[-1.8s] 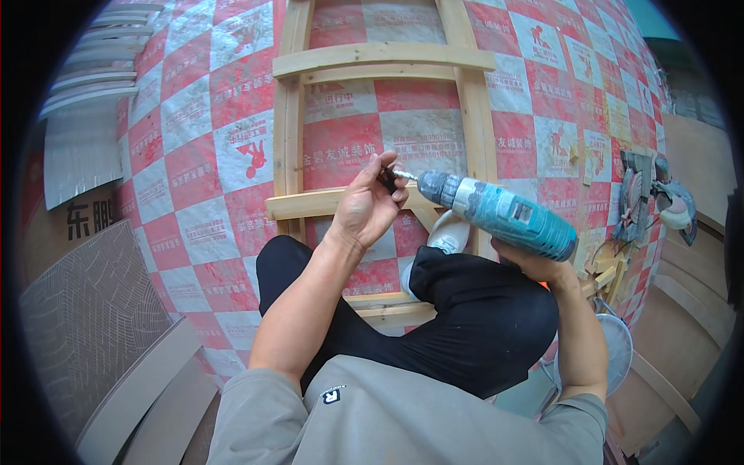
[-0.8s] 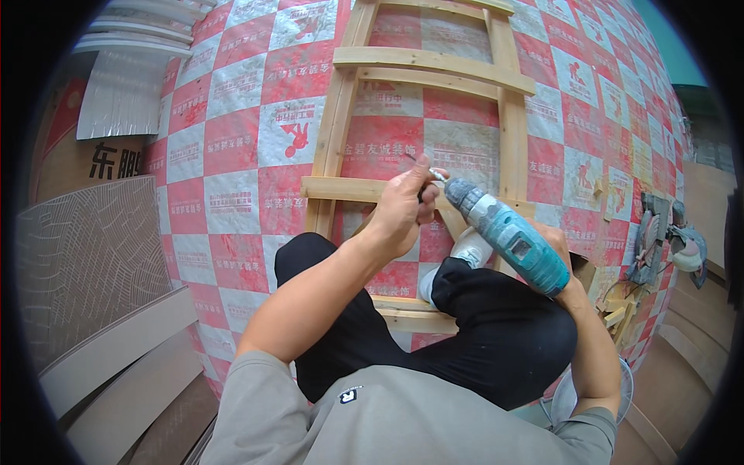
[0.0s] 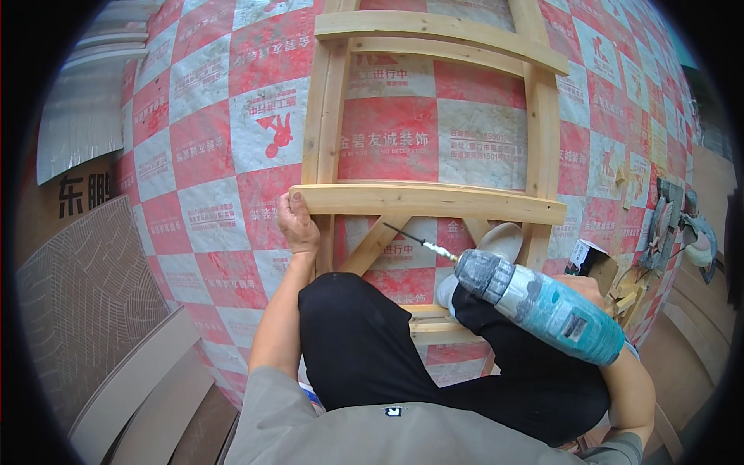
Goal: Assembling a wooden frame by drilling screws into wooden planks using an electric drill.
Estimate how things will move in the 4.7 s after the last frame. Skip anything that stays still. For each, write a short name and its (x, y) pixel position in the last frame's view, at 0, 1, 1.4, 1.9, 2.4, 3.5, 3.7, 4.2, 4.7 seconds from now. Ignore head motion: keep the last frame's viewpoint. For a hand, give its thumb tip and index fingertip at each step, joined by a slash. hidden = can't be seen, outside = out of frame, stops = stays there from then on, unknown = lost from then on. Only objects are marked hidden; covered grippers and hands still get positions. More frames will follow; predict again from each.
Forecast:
teal cordless drill: (541, 305) (525, 297) (504, 296) (498, 299) (496, 301) (496, 295) (497, 295) (496, 293) (492, 289)
black screw: (402, 232) (386, 228) (369, 230) (367, 233) (368, 237) (367, 234) (368, 232) (367, 232) (362, 228)
left hand: (299, 191)/(304, 193) (335, 225)/(310, 213) (339, 223)/(312, 210) (338, 222)/(302, 204) stops
right hand: (541, 325)/(542, 304) (531, 310)/(530, 288) (514, 304)/(502, 274) (509, 303)/(498, 275) (506, 308)/(495, 280) (506, 310)/(495, 274) (506, 312)/(495, 274) (506, 310)/(494, 272) (501, 307)/(490, 270)

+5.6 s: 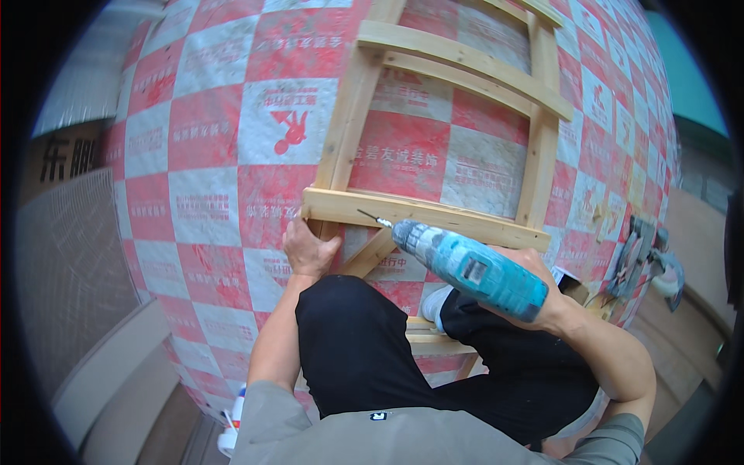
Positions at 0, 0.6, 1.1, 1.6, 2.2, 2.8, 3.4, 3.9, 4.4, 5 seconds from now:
teal cordless drill: (467, 266) (410, 232) (408, 237) (394, 237) (373, 232) (370, 224) (367, 224) (495, 252) (483, 310) (482, 298)
black screw: (367, 214) (338, 206) (338, 207) (334, 207) (328, 206) (330, 203) stops
bunch of black screws: hidden hidden hidden hidden hidden hidden hidden hidden (352, 298) (344, 279)
left hand: (334, 234)/(305, 213) (342, 233)/(309, 209) (342, 235)/(310, 209) (342, 234)/(310, 208) (346, 235)/(314, 207) (351, 236)/(320, 208) (349, 234)/(317, 205) (306, 227)/(283, 214) (341, 270)/(345, 271) (353, 268)/(355, 255)
right hand: (476, 299)/(469, 266) (428, 265)/(427, 244) (425, 266)/(422, 241) (414, 266)/(410, 238) (392, 260)/(393, 230) (393, 242)/(387, 222) (394, 230)/(388, 213) (501, 288)/(499, 269) (490, 344)/(483, 318) (486, 336)/(478, 312)

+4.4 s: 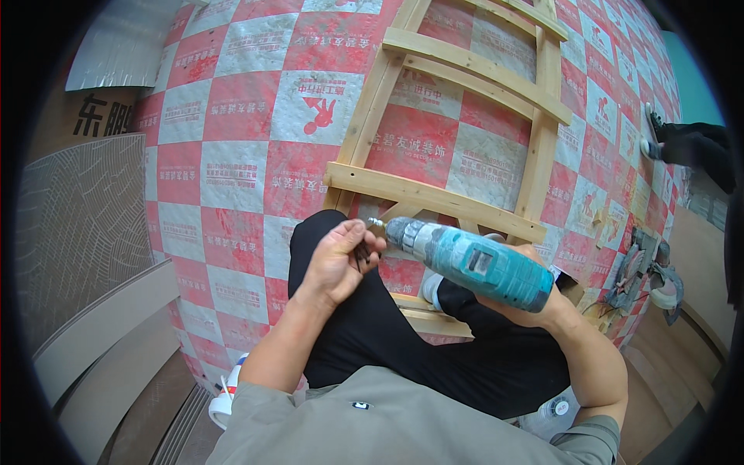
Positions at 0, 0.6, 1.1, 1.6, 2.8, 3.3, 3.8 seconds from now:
teal cordless drill: (471, 260) (473, 255) (464, 254) (406, 241) (381, 215) (372, 223) (372, 217)
black screw: hidden (367, 219) (360, 205) (355, 187) (344, 183) (335, 181) (338, 180)
bunch of black screws: (362, 250) (357, 230) (364, 232) hidden hidden hidden hidden
left hand: (356, 224)/(359, 226) (366, 221)/(368, 212) (363, 204)/(373, 211) (363, 194)/(373, 194) (355, 190)/(370, 187) (327, 219)/(376, 210) (338, 208)/(371, 199)
right hand: (477, 294)/(471, 267) (475, 291)/(468, 267) (464, 287)/(458, 261) (419, 270)/(419, 239) (389, 232)/(401, 211) (395, 227)/(399, 210) (394, 218)/(396, 202)

